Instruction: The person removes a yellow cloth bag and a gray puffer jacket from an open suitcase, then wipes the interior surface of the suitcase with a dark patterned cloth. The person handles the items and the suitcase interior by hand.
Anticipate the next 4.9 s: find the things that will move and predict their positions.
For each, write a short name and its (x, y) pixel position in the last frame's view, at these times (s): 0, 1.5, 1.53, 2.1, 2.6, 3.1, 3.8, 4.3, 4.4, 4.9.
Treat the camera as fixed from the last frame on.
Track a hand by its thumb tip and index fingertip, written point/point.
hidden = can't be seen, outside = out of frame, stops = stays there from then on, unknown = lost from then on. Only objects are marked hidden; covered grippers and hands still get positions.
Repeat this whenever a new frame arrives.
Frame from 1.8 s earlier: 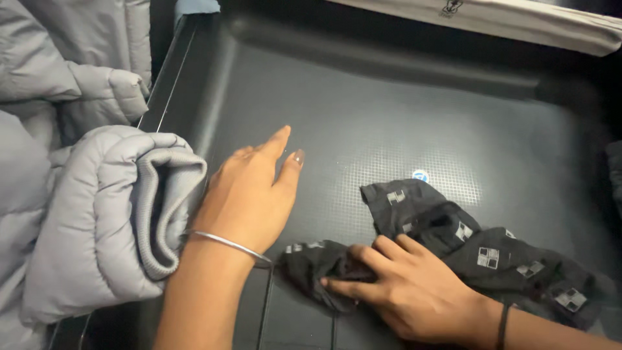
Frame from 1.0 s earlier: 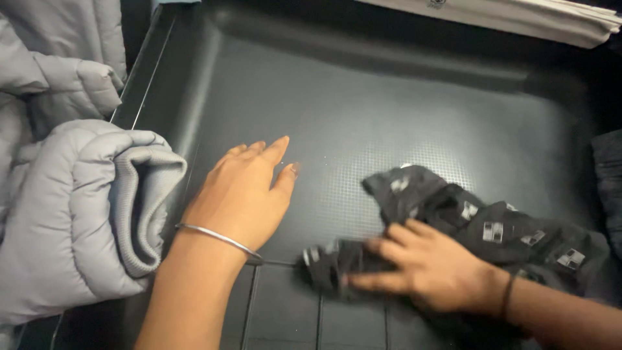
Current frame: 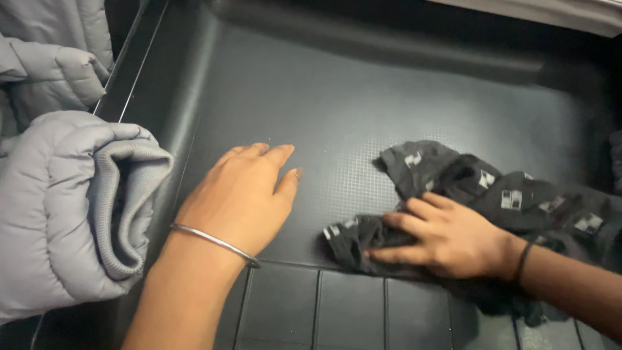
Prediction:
dark patterned cloth: (481, 222) (552, 287) (553, 289) (524, 253) (495, 253) (496, 255) (490, 268) (492, 252) (485, 274) (473, 269)
left hand: (292, 171)/(286, 144) (350, 254)/(334, 185) (350, 255)/(334, 185) (348, 252)/(335, 184) (344, 255)/(333, 186) (347, 247)/(332, 185) (349, 249)/(331, 187) (348, 249)/(330, 188) (348, 249)/(331, 186) (334, 235)/(332, 191)
right hand: (416, 251)/(367, 253) outside outside (451, 314)/(403, 279) (421, 303)/(383, 269) (430, 317)/(383, 285) (419, 332)/(371, 308) (411, 314)/(364, 294) outside (385, 332)/(330, 315)

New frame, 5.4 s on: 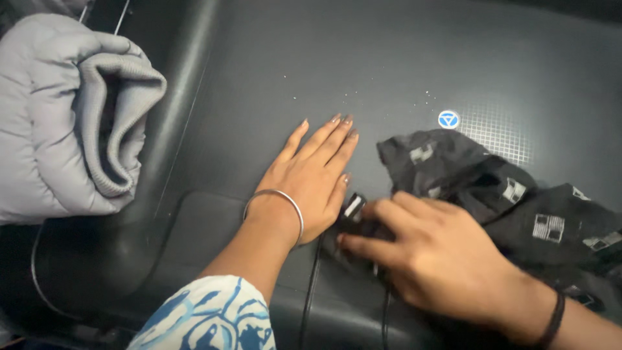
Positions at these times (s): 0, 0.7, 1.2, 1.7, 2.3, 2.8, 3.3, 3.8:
dark patterned cloth: (491, 219) (486, 221) (493, 210) (501, 210) (453, 207) (337, 227) (320, 227) (358, 207)
left hand: (346, 178)/(353, 132) (346, 177)/(351, 131) (345, 175)/(353, 131) (345, 175)/(354, 129) (259, 162)/(265, 112) (233, 162)/(246, 134) (222, 139)/(241, 115) (235, 139)/(246, 112)
right hand: (386, 265)/(342, 241) (368, 274)/(341, 242) (382, 245)/(356, 220) (384, 237)/(351, 210) (341, 237)/(306, 205) (202, 275)/(159, 245) (172, 288)/(144, 263) (232, 214)/(227, 200)

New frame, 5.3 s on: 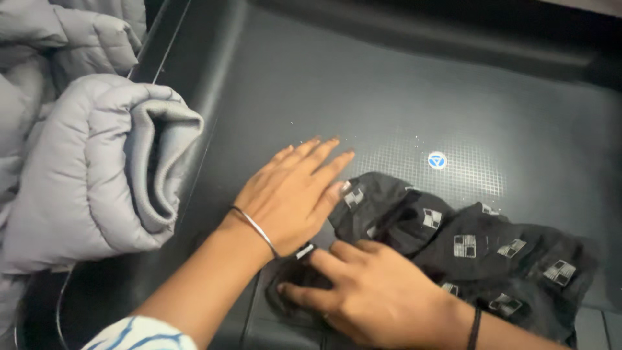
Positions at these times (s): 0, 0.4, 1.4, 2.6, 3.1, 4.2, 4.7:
dark patterned cloth: (447, 258) (498, 222) (509, 244) (506, 246) (520, 228) (498, 243) (501, 232)
left hand: (338, 188)/(343, 153) (328, 211)/(337, 158) (332, 210)/(339, 157) (328, 212)/(330, 171) (330, 212)/(330, 171) (329, 214)/(336, 163) (312, 200)/(333, 167)
right hand: (325, 306)/(284, 282) (383, 236)/(348, 201) (406, 295)/(361, 265) (409, 297)/(369, 272) (414, 258)/(378, 226) (391, 270)/(354, 243) (384, 250)/(351, 224)

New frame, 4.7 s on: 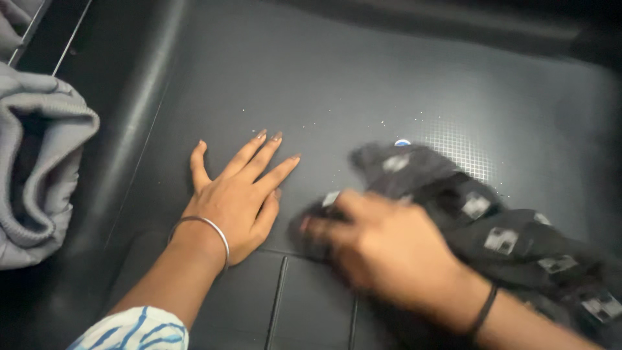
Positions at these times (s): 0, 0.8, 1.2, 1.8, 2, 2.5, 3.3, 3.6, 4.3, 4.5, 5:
dark patterned cloth: (466, 228) (471, 244) (511, 247) (549, 284) (565, 279) (576, 284) (582, 233) (570, 233) (568, 293) (564, 251) (542, 278)
left hand: (272, 194)/(296, 158) (275, 193)/(296, 157) (278, 192)/(297, 155) (299, 198)/(306, 151) (349, 221)/(347, 158) (352, 220)/(354, 164) (354, 222)/(354, 166) (352, 224)/(352, 169) (350, 222)/(351, 168) stops
right hand: (346, 247)/(310, 220) (367, 296)/(324, 270) (422, 328)/(371, 301) outside/(433, 345) outside/(435, 328) outside/(448, 336) (495, 281)/(446, 242) (508, 300)/(450, 263) outside (513, 337)/(457, 318) outside/(429, 345)

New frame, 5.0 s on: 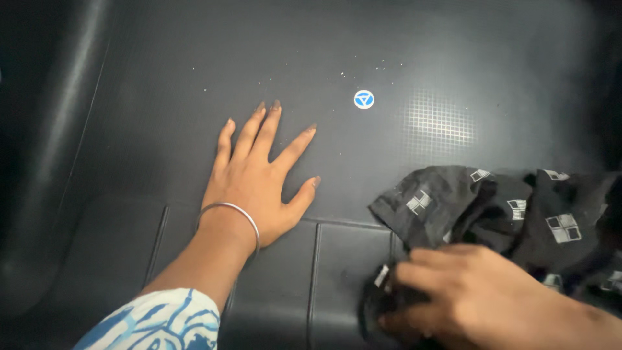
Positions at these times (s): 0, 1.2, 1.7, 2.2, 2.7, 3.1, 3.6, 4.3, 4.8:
dark patterned cloth: (505, 238) (585, 232) (598, 181) (572, 202) (555, 196) (548, 192) (537, 190) (554, 201) (554, 194)
right hand: (432, 321)/(388, 305) (545, 311)/(498, 292) (611, 279)/(585, 274) (547, 221)/(528, 189) (505, 226)/(504, 164) (510, 154)/(499, 95) (466, 175)/(489, 113) (516, 154)/(557, 95) (547, 126)/(558, 84)

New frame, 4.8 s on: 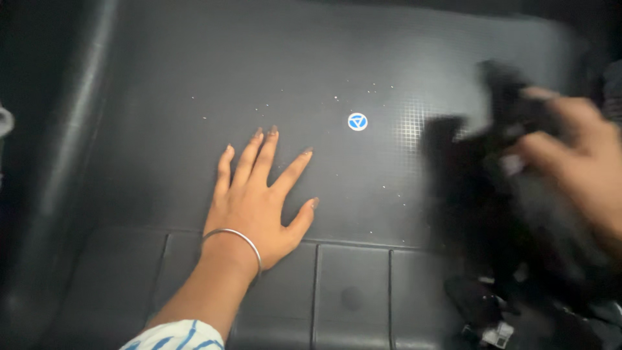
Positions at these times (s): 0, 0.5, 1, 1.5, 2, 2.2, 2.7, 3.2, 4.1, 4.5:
dark patterned cloth: (535, 209) (536, 223) (549, 217) (499, 217) (498, 222) (501, 210) (512, 216) (558, 219) (523, 192) (534, 176)
right hand: (521, 145)/(529, 107) (485, 181)/(520, 122) (533, 161)/(573, 118) (449, 186)/(452, 118) (429, 205)/(423, 131) (449, 185)/(458, 115) (480, 170)/(498, 113) (534, 146)/(573, 106) (496, 131)/(507, 84) (511, 108)/(542, 62)

